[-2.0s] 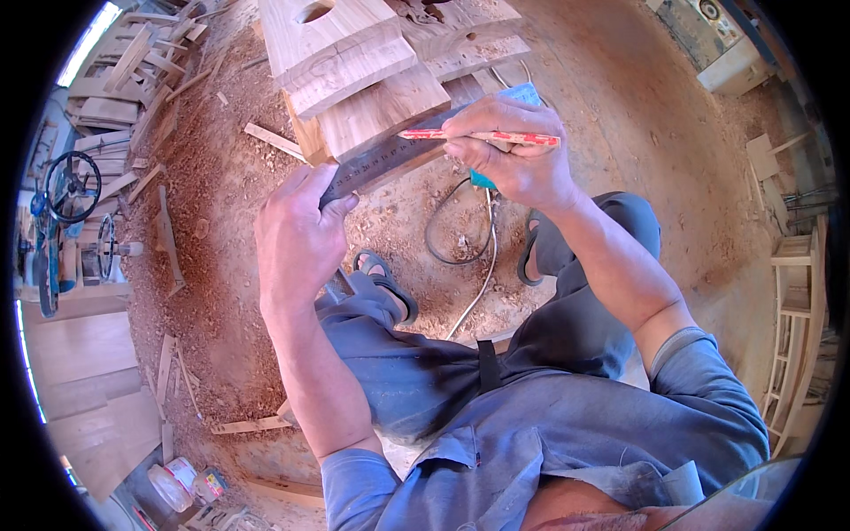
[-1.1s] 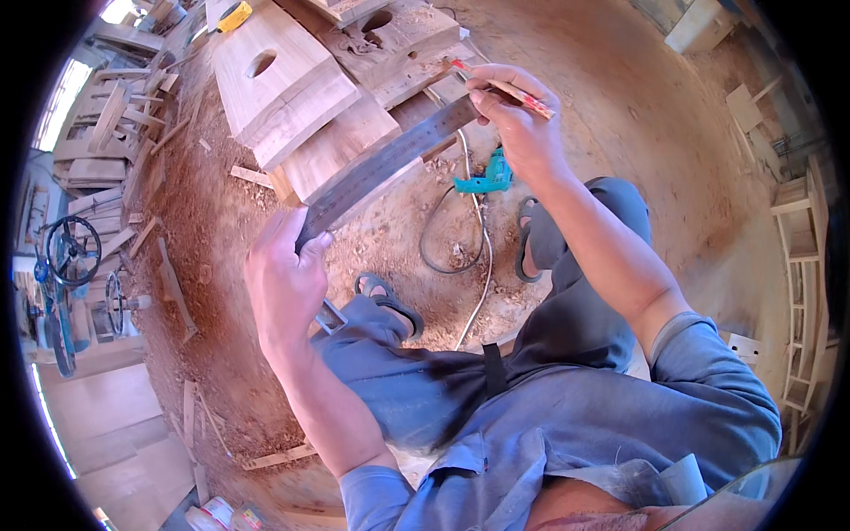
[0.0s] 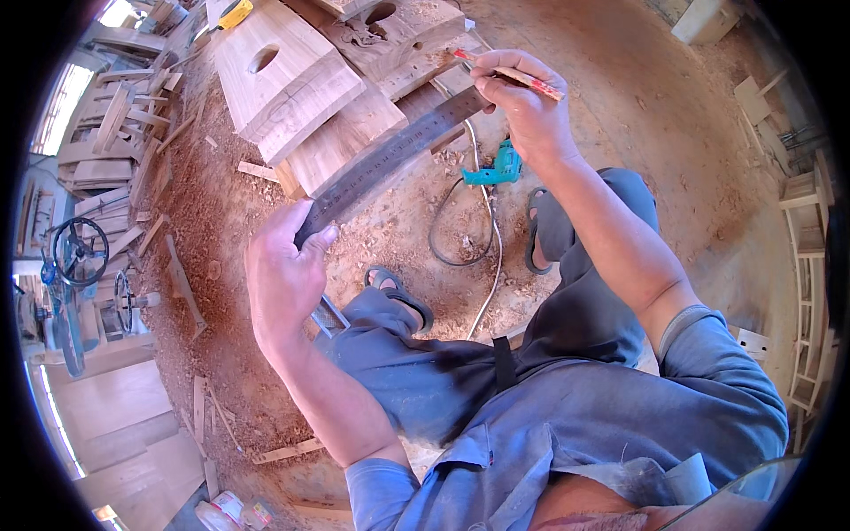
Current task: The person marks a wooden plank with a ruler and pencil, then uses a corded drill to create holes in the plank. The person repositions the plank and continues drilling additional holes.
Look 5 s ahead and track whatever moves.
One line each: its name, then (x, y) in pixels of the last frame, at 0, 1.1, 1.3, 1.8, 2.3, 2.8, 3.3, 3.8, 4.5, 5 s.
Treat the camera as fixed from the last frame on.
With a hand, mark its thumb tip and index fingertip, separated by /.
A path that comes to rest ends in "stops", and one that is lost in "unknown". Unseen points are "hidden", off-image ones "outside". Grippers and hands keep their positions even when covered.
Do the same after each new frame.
metal try square ruler: (390, 155) (375, 167) (373, 169) (409, 193) (376, 215) (232, 337) (178, 184) (237, 89) (239, 88) (249, 88)
red carpenter pencil: (510, 74) (510, 73) (509, 73) (554, 99) (550, 173) (317, 283) (470, 293) (486, 282) (491, 253) (439, 217)
left hand: (325, 231)/(308, 218) (331, 230)/(312, 209) (332, 229)/(317, 207) (354, 259)/(290, 225) (310, 292)/(290, 269) (305, 283)/(307, 277) (317, 220)/(307, 220) (336, 190)/(316, 200) (335, 191)/(319, 199) (336, 191)/(323, 190)
right hand: (479, 81)/(476, 67) (483, 81)/(480, 61) (482, 80)/(480, 62) (527, 101)/(529, 81) (510, 170)/(507, 156) (343, 285)/(313, 279) (461, 297)/(455, 290) (473, 290)/(468, 283) (476, 255)/(463, 237) (438, 233)/(424, 203)

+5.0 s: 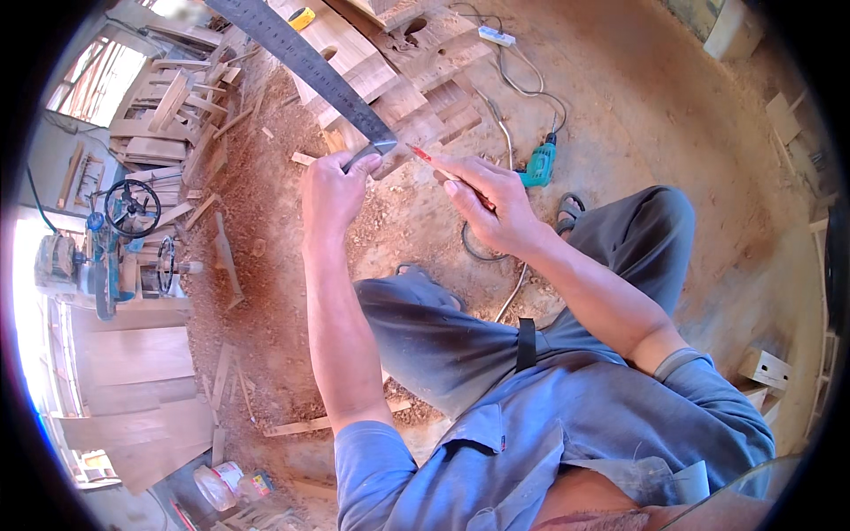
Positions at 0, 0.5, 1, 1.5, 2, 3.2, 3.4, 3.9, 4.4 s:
metal try square ruler: (316, 72) (316, 73) (317, 71) (315, 71) (279, 231) hidden hidden (355, 353) (355, 353)
red carpenter pencil: (449, 175) (433, 168) (428, 162) (427, 130) (493, 291) (477, 297) (474, 298) hidden hidden
teal corded drill: (539, 165) (539, 165) (539, 165) (539, 165) (539, 165) (541, 144) (563, 153) (665, 176) (622, 416)
left hand: (375, 160)/(365, 161) (376, 159)/(366, 164) (376, 160)/(367, 165) (376, 157)/(362, 166) (325, 261)/(329, 275) (309, 271)/(312, 277) (310, 269)/(310, 276) (544, 178)/(520, 155) (556, 240)/(558, 223)
right hand: (450, 191)/(439, 165) (435, 186)/(424, 158) (439, 181)/(423, 156) (436, 152)/(419, 119) (494, 319)/(479, 299) (527, 179)/(526, 185) (568, 175)/(565, 178) (636, 234)/(635, 228) (539, 337)/(539, 313)

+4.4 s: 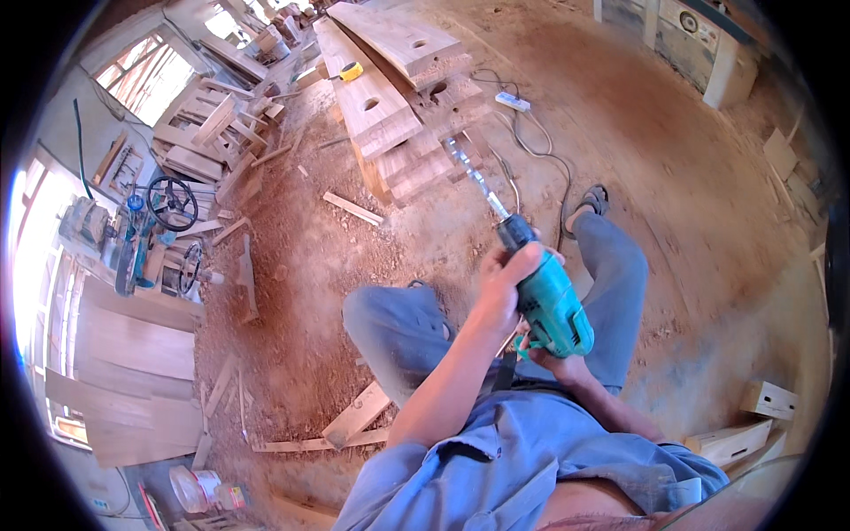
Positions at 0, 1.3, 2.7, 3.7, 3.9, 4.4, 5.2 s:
teal corded drill: (545, 292) (491, 293) (468, 263) (464, 258) (464, 259) (469, 261) (473, 260)
left hand: (527, 241)/(534, 236) (482, 230)/(480, 237) (467, 222)/(476, 211) (456, 227)/(474, 201) (455, 228)/(473, 200) (457, 226)/(473, 198) (471, 246)/(485, 226)
right hand: (526, 350)/(526, 329) (511, 356)/(513, 338) (493, 340)/(493, 320) (492, 350)/(494, 332) (492, 351)/(493, 333) (498, 351)/(498, 335) (507, 357)/(509, 347)

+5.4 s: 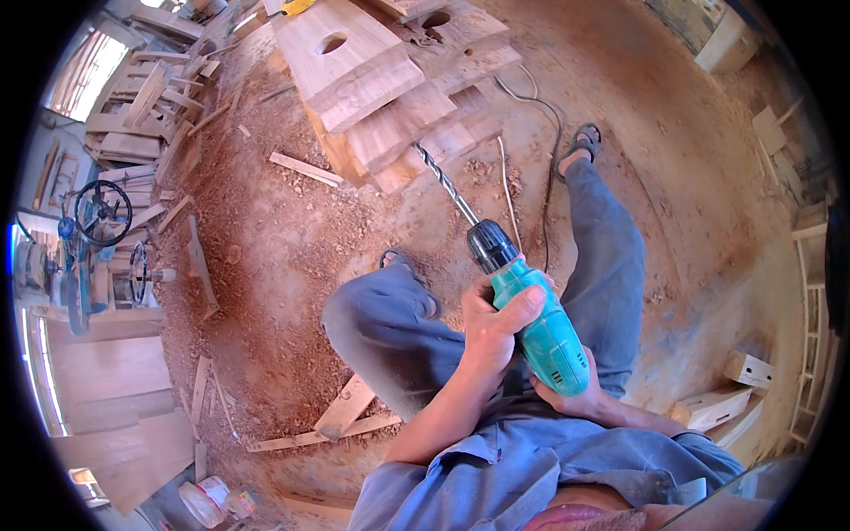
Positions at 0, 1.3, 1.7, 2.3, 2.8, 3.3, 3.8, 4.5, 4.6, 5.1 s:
teal corded drill: (534, 316) (535, 319) (525, 317) (546, 312) (545, 309) (546, 312) (549, 320) (588, 305) (580, 309) (545, 315)
left hand: (539, 294)/(521, 260) (532, 286)/(525, 261) (517, 281)/(525, 265) (550, 276)/(543, 266) (541, 270)/(545, 266) (538, 270)/(546, 266) (525, 269)/(544, 262) (555, 251)/(581, 251) (554, 259)/(575, 256) (542, 281)/(539, 264)
right hand: (534, 376)/(536, 362) (535, 382)/(539, 370) (529, 383)/(532, 362) (540, 377)/(543, 351) (540, 373)/(544, 352) (546, 375)/(547, 356) (553, 390)/(556, 373) (601, 387)/(604, 366) (592, 388)/(596, 369) (543, 379)/(545, 368)

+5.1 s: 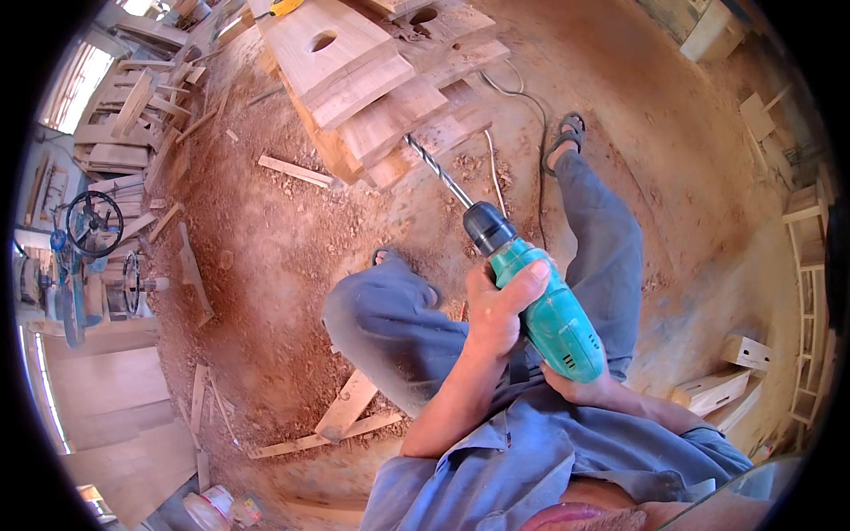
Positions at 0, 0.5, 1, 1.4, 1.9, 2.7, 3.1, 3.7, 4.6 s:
teal corded drill: (542, 303) (524, 303) (521, 305) (524, 304) (524, 305) (530, 302) (532, 300) (528, 299) (521, 298)
left hand: (539, 268)/(534, 252) (529, 275)/(521, 256) (524, 275)/(520, 258) (526, 276)/(521, 257) (527, 277)/(525, 260) (527, 273)/(527, 258) (527, 271)/(527, 258) (526, 271)/(526, 259) (520, 270)/(516, 252)
right hand: (542, 368)/(544, 356) (517, 366)/(519, 350) (520, 369)/(520, 354) (523, 368)/(522, 353) (523, 371)/(524, 356) (525, 371)/(527, 360) (523, 366)/(524, 357) (519, 364)/(520, 357) (515, 364)/(516, 354)

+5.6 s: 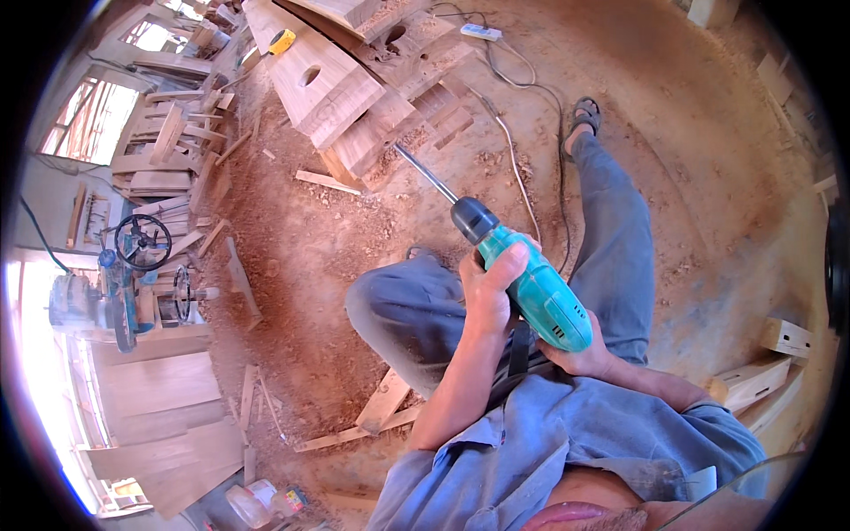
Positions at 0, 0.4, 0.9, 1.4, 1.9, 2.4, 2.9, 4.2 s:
teal corded drill: (531, 281) (523, 274) (511, 270) (524, 273) (535, 275) (539, 276) (530, 272) (523, 268)
left hand: (518, 248)/(524, 242) (505, 239)/(515, 234) (488, 234)/(501, 232) (502, 239)/(507, 237) (508, 241)/(507, 240) (508, 240)/(506, 239) (504, 234)/(504, 236) (501, 231)/(502, 234)
right hand: (536, 346)/(537, 320) (532, 339)/(531, 319) (522, 335)/(522, 321) (527, 342)/(526, 334) (538, 357)/(535, 352) (541, 352)/(540, 347) (535, 350)/(528, 341) (530, 343)/(519, 331)

